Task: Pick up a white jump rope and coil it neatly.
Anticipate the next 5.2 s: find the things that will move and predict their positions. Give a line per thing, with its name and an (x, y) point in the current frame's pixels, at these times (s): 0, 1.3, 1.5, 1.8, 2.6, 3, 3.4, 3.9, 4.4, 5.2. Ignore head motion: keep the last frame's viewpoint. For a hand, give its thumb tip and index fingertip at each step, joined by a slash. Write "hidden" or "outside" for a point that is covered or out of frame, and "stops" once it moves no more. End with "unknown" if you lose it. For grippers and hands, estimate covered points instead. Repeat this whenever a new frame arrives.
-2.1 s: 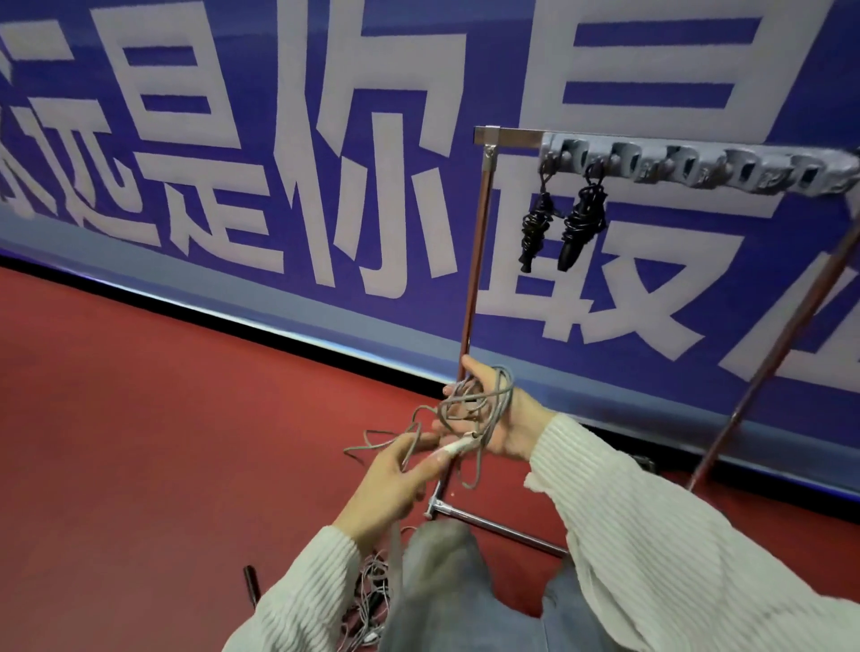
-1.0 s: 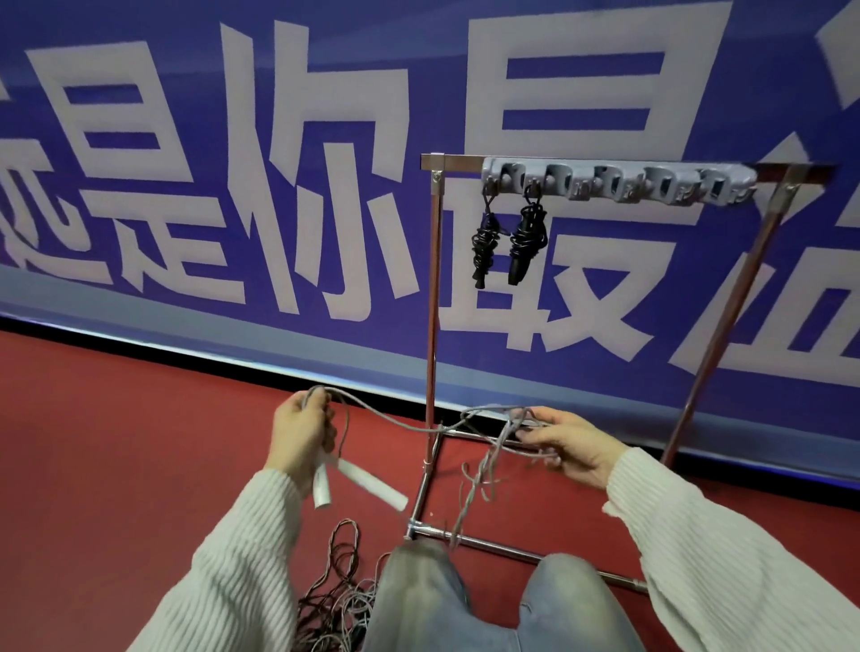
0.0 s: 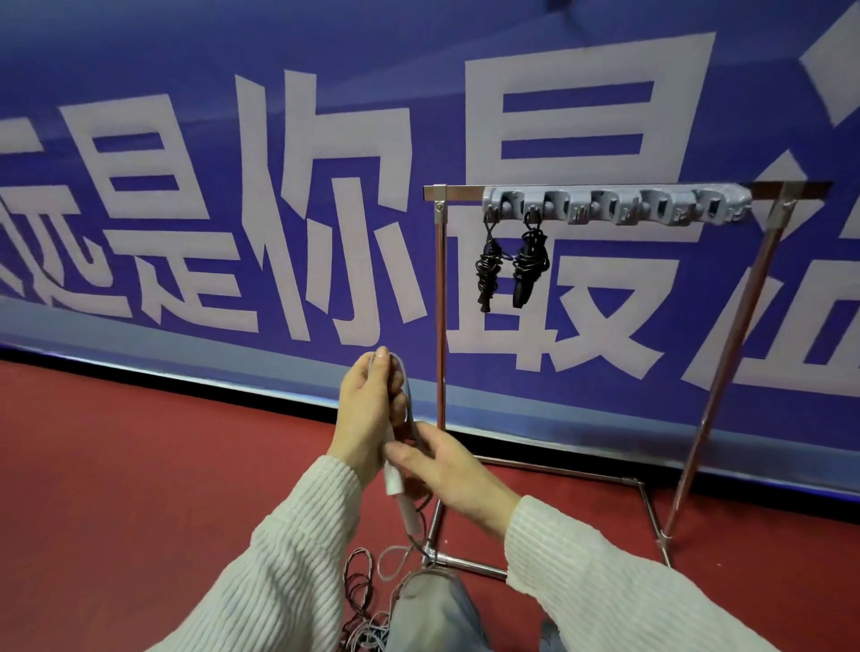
grey jump rope with white handles: (399, 464) (407, 433) (393, 439) (385, 452) (437, 443) (478, 492) (454, 450) (455, 460) (470, 469) (438, 423)
left hand: (388, 351)/(394, 375) (414, 427)/(430, 440) (412, 433)/(404, 439) (409, 466)/(423, 457) (444, 435)/(442, 436) (468, 477)/(456, 517) (428, 450)/(436, 453) (438, 456)/(440, 481) (492, 483)/(460, 432) (426, 431)/(428, 461)
right hand: (383, 447)/(382, 437) (410, 455)/(414, 444) (462, 421)/(465, 399) (482, 446)/(472, 438) (431, 506)/(421, 505) (448, 447)/(448, 444) (452, 452)/(455, 470) (473, 449)/(469, 436) (482, 430)/(486, 449) (474, 440)/(463, 443)

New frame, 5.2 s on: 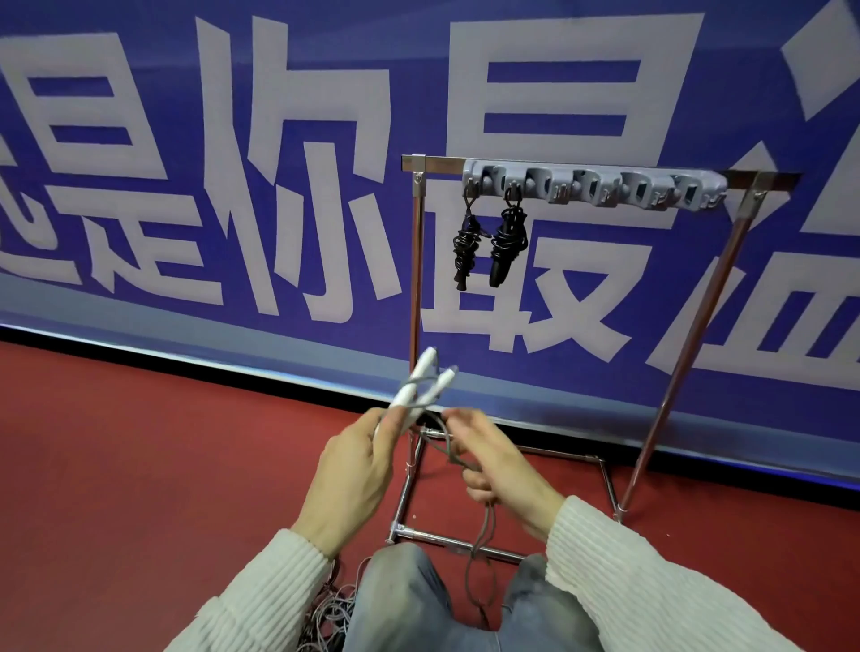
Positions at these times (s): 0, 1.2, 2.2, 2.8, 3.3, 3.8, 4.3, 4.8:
grey jump rope with white handles: (410, 401) (524, 528) (378, 321) (476, 418) (560, 572) (464, 413) (471, 465) (558, 562)
left hand: (397, 409)/(399, 439) (505, 526)/(507, 513) (364, 324)/(381, 337) (465, 403)/(490, 396) (542, 556)/(554, 536) (450, 412)/(434, 424) (454, 466)/(477, 459) (550, 552)/(533, 533)
right hand: (447, 418)/(435, 422) (491, 464)/(502, 457) (490, 414)/(480, 415) (525, 397)/(536, 421) (520, 461)/(546, 463) (538, 530)/(532, 520) (581, 517)/(564, 533) (571, 518)/(549, 514)

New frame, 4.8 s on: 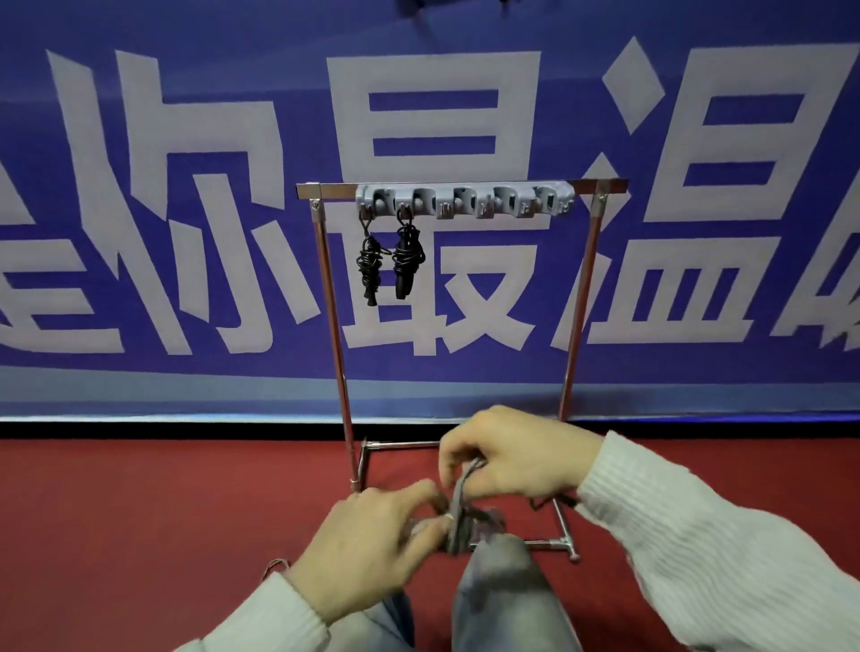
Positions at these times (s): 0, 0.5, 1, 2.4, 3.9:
grey jump rope with white handles: (457, 527) (353, 484) (329, 447) (414, 406) (401, 488)
left hand: (450, 520)/(438, 509) (342, 474)/(339, 495) (306, 445)/(324, 448) (386, 398)/(376, 420) (382, 467)/(392, 519)
right hand: (463, 489)/(446, 489) (522, 424)/(512, 427) (493, 507)/(512, 494) (434, 466)/(424, 486) (457, 480)/(442, 492)

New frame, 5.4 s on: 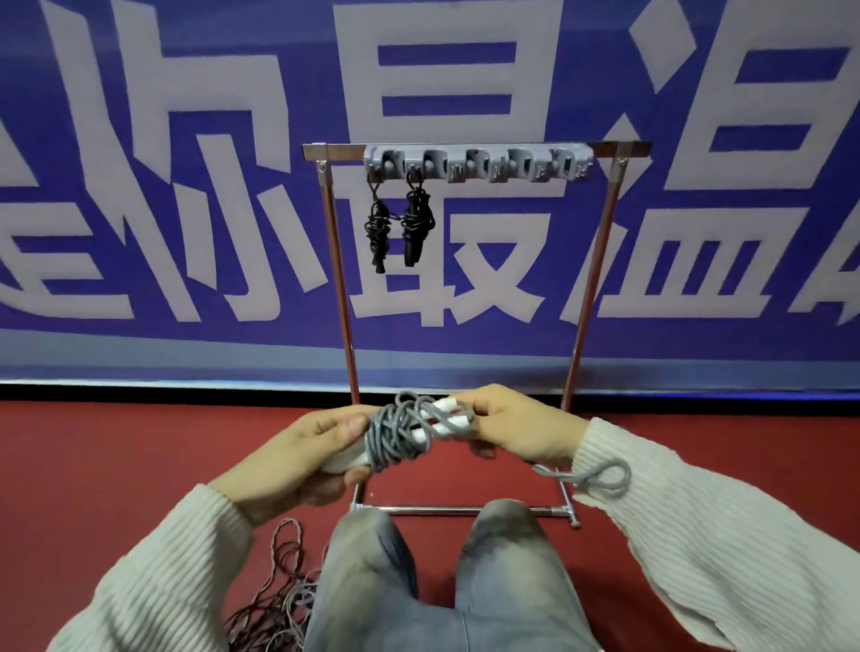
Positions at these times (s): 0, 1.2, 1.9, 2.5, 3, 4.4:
grey jump rope with white handles: (396, 436) (438, 418) (419, 422) (421, 455) (413, 445) (415, 455)
left hand: (376, 418)/(405, 425) (419, 437)/(429, 400) (423, 411)/(416, 372) (412, 398)/(417, 398) (406, 389)/(420, 379) (433, 400)/(435, 393)
right hand: (435, 424)/(418, 433) (460, 436)/(444, 421) (420, 450)/(434, 424) (441, 387)/(438, 388) (435, 391)/(433, 391) (443, 406)/(460, 388)

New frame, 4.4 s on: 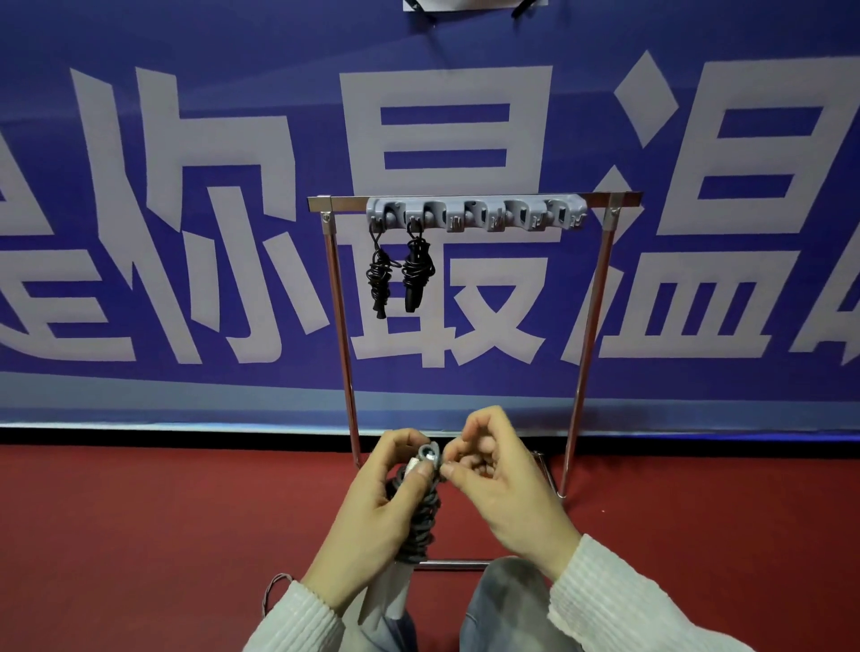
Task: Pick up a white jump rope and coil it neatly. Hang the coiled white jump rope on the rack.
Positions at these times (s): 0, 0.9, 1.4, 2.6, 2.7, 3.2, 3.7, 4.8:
grey jump rope with white handles: (414, 522) (432, 378) (439, 266) (458, 243) (458, 243) (434, 278) stops
grey jump rope with white handles: hidden hidden hidden hidden hidden hidden (267, 619) outside
left hand: (433, 459)/(434, 450) (459, 352)/(452, 364) (454, 238)/(454, 252) (446, 238)/(445, 232) (443, 242)/(443, 237) (348, 365)/(356, 369) (257, 506)/(265, 507) outside
right hand: (443, 464)/(460, 446) (460, 334)/(456, 335) (454, 231)/(458, 234) (469, 240)/(465, 234) (462, 245)/(458, 240) (372, 366)/(367, 366) (293, 518)/(287, 517) (233, 648)/(228, 651)

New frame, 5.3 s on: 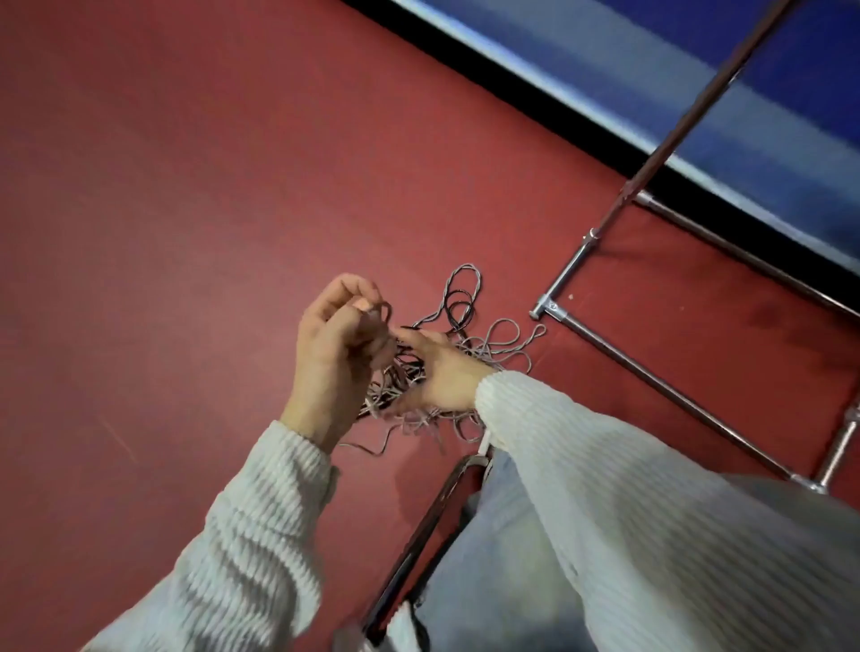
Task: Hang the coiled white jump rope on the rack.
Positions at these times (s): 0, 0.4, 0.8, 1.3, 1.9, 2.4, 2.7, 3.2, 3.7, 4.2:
right hand: (387, 412)/(392, 334) (439, 185)/(425, 282) unknown

